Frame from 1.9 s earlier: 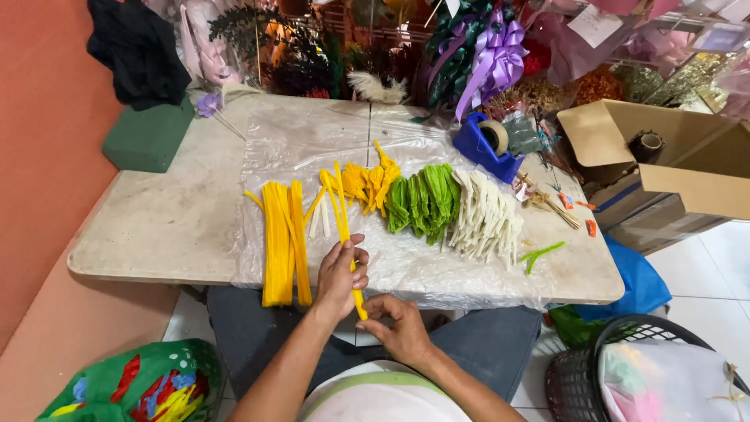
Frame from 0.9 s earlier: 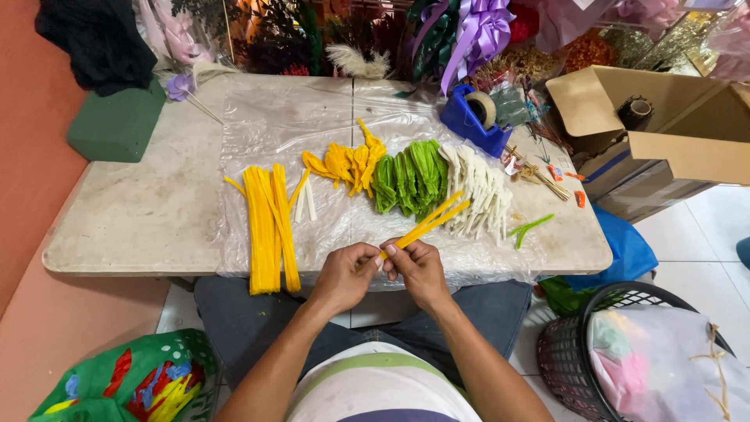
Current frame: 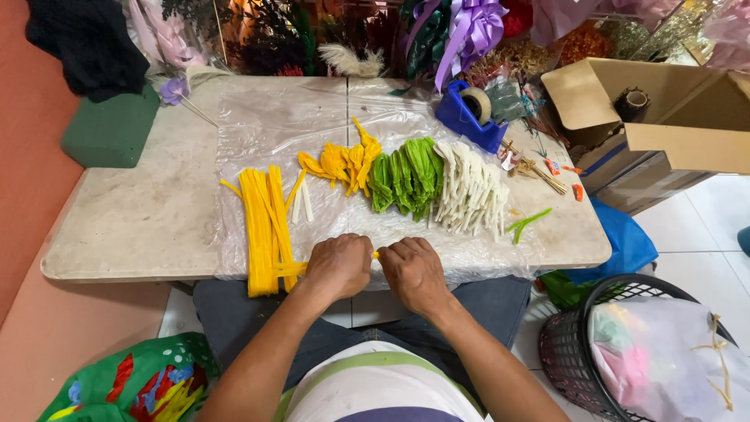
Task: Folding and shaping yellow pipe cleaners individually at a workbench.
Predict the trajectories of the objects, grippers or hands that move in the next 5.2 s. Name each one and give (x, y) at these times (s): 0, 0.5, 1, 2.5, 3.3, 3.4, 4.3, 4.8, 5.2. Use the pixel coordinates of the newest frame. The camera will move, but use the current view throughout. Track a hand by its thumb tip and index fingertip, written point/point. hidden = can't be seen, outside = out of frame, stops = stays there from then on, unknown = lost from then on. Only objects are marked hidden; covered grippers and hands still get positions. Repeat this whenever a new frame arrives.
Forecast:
yellow pipe cleaner: (375, 254) (386, 234) (385, 234) (373, 260) (372, 246) (371, 246) (388, 294) (360, 260) (367, 268)
yellow pipe cleaner: (376, 256) (391, 234) (393, 235) (377, 265) (373, 250) (372, 248) (393, 294) (366, 260) (378, 268)
left hand: (360, 261)/(364, 263) (365, 247)/(371, 246) (384, 248)/(385, 246) (364, 255)/(367, 254) (363, 246)/(365, 252) (363, 247)/(366, 252) (366, 234)/(372, 249) (338, 212)/(356, 219) (361, 224)/(378, 233)
right hand: (383, 257)/(381, 257) (394, 238)/(387, 241) (393, 228)/(387, 228) (375, 256)/(367, 256) (371, 257)/(367, 245) (372, 258)/(369, 254) (367, 253)/(359, 266) (363, 268)/(356, 273) (366, 253)/(359, 257)

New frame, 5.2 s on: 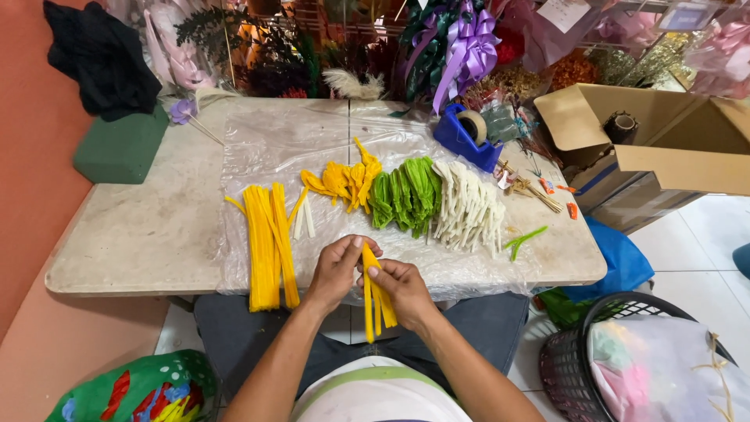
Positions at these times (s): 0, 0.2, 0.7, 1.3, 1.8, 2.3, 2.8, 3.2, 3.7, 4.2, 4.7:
yellow pipe cleaner: (368, 281) (368, 275) (367, 276) (368, 275) (367, 267) (363, 250) (379, 264) (381, 272) (383, 261) (376, 282) (376, 274)
yellow pipe cleaner: (379, 281) (380, 278) (381, 276) (384, 273) (384, 276) (425, 274) (399, 281) (402, 277) (434, 252) (439, 283) (399, 272)
left hand: (362, 239)/(378, 247) (371, 256)/(371, 253) (364, 255)/(363, 252) (361, 255)/(354, 243) (366, 260)/(363, 240) (359, 258)/(358, 241) (376, 262)/(365, 246) (380, 276)/(380, 268) (365, 275)/(371, 271) (364, 279)/(363, 284) (368, 273)/(373, 279)
right hand: (367, 267)/(360, 272) (369, 273)/(367, 274) (367, 276)/(368, 277) (369, 274)/(376, 274) (382, 264)/(377, 263) (421, 245)/(413, 244) (375, 270)/(378, 282) (380, 260)/(382, 269) (407, 249)/(417, 236) (383, 287)/(380, 280) (385, 281)/(385, 284)

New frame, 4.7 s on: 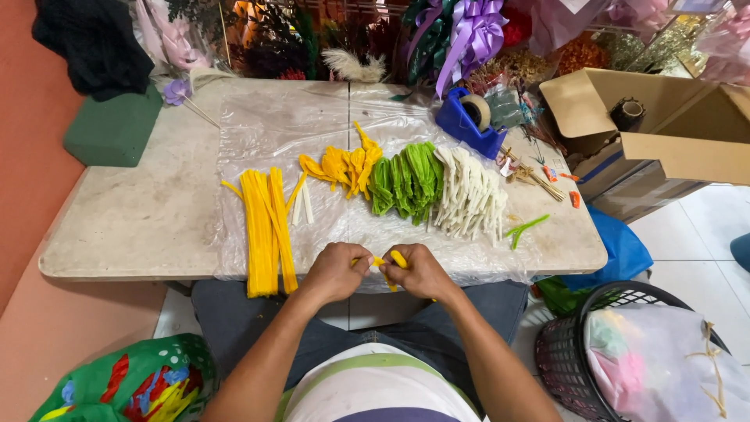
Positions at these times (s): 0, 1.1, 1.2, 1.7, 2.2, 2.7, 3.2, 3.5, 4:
yellow pipe cleaner: (376, 261) (380, 249) (377, 251) (381, 254) (377, 242) (371, 269) (369, 266) (369, 266) (372, 277)
yellow pipe cleaner: (400, 259) (405, 260) (405, 260) (408, 255) (397, 257) (391, 266) (390, 266) (381, 268) (428, 288)
left hand: (369, 260)/(374, 266) (375, 262)/(382, 258) (374, 260)/(384, 261) (377, 268)/(382, 268) (377, 264)/(380, 272) (364, 254)/(369, 255) (360, 257)/(363, 264) (364, 255)/(361, 263) (365, 260)/(357, 272)
right hand: (385, 268)/(385, 271) (386, 243)/(384, 250) (377, 244)/(380, 253) (388, 241)/(386, 250) (372, 251)/(369, 258) (368, 275)/(371, 282) (371, 276)/(371, 280) (368, 276)/(368, 248) (377, 278)/(369, 277)

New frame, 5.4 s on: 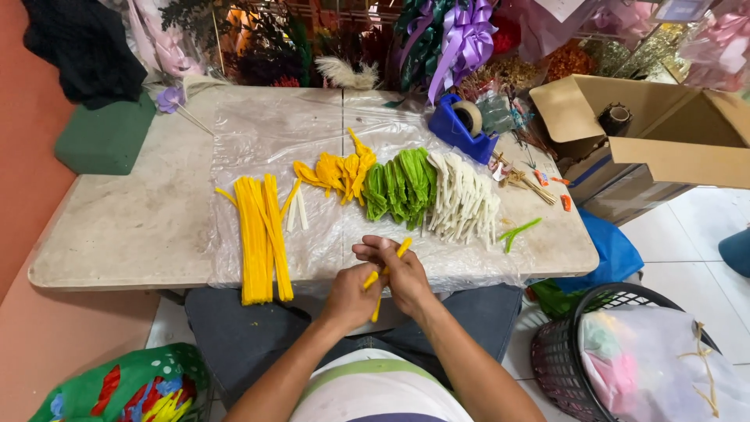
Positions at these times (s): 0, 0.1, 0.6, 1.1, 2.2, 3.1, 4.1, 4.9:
yellow pipe cleaner: (370, 280) (361, 274) (351, 274) (355, 275) (358, 276) (354, 273) (348, 273) (337, 271)
yellow pipe cleaner: (394, 260) (381, 264) (374, 259) (363, 274) (376, 258) (375, 273) (363, 269) (365, 279)
left hand: (379, 280)/(382, 276) (376, 271)/(382, 274) (365, 274)/(368, 279) (359, 281)/(359, 283) (370, 273)/(372, 270) (364, 273)/(367, 273) (362, 267)/(365, 268) (365, 273)/(360, 280)
right hand: (384, 241)/(365, 237) (372, 252)/(363, 244) (390, 250)/(403, 223) (368, 274)/(372, 282) (381, 257)/(380, 262) (378, 273)/(379, 274) (368, 261)/(363, 259) (371, 281)/(362, 269)

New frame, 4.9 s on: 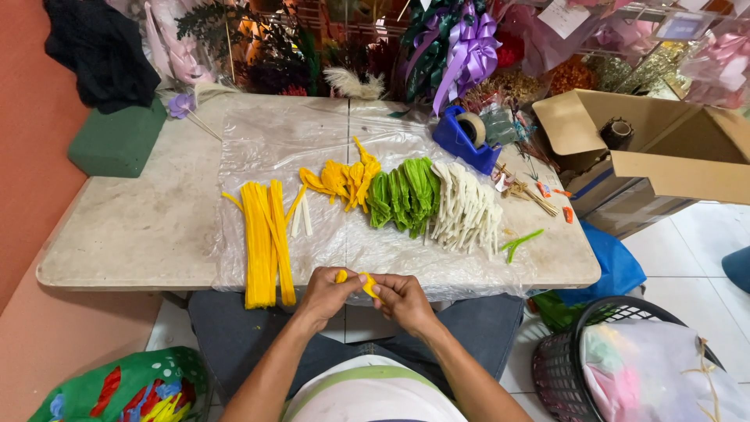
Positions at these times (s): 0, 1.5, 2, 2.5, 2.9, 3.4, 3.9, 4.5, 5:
yellow pipe cleaner: (341, 277) (366, 306) (350, 281) (346, 279) (297, 255) hidden hidden hidden hidden
yellow pipe cleaner: (368, 285) hidden (367, 271) (364, 270) (309, 288) hidden hidden hidden hidden
left hand: (368, 279)/(363, 286) (383, 302)/(366, 316) (372, 275)/(367, 282) (368, 270)/(364, 279) (308, 255)/(308, 253) (288, 263)/(274, 270) (277, 256)/(267, 261) (288, 269)/(281, 265) (278, 261)/(265, 265)
right hand: (373, 287)/(365, 275) (377, 313)/(375, 328) (371, 279)/(375, 303) (365, 281)/(368, 303) (360, 302)/(358, 305) (365, 308)/(363, 312) (365, 311)/(361, 314) stops

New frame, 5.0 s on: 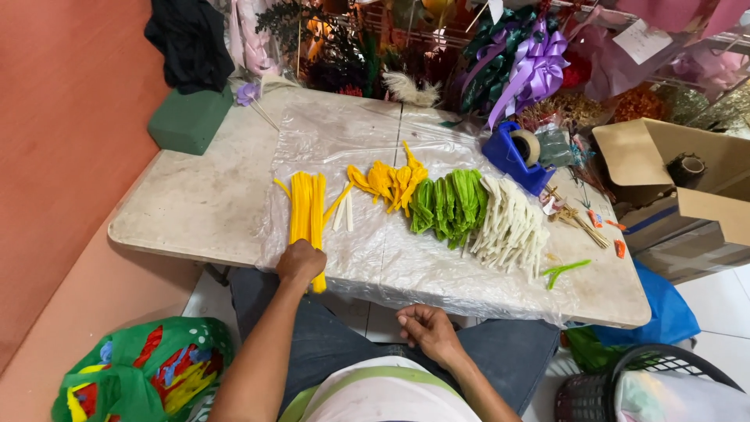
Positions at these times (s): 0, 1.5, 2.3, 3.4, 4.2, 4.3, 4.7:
yellow pipe cleaner: hidden hidden hidden (400, 328) (390, 272) (390, 271) (386, 266)
yellow pipe cleaner: hidden hidden hidden (406, 324) (412, 276) stops
yellow pipe cleaner: hidden hidden hidden (466, 269) (436, 279) (437, 281) (444, 269)
left hand: (322, 251)/(309, 254) (325, 250)/(313, 252) (322, 243)/(310, 245) (418, 300)/(426, 287) (409, 272)/(410, 266) (409, 273)/(409, 269) (405, 270)/(401, 266)
right hand: (402, 317)/(397, 319) (402, 319)/(396, 320) (402, 320)/(397, 321) (443, 261)/(432, 251) (411, 290)/(408, 295) (413, 288)/(411, 293) (418, 287)/(424, 272)

